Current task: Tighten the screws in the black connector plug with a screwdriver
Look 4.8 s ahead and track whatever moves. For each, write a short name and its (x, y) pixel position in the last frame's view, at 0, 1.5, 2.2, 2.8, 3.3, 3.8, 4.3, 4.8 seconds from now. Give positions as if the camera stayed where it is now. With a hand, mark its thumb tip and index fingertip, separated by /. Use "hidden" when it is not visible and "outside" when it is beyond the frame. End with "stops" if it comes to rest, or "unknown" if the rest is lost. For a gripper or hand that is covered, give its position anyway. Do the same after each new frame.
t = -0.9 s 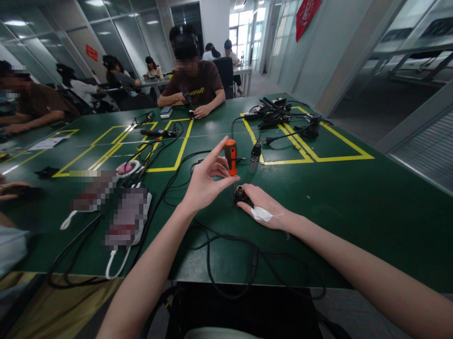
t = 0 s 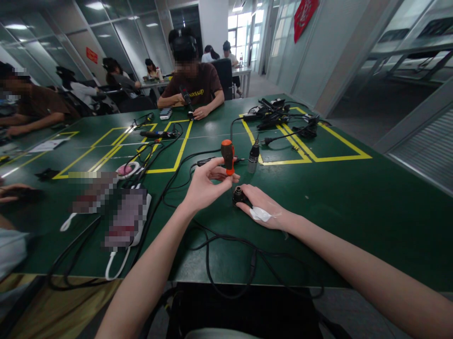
left hand: (234, 181)/(236, 162) (235, 172)/(222, 139) (233, 169)/(220, 136) (230, 168)/(217, 135) (227, 169)/(215, 135) (230, 168)/(216, 135) stops

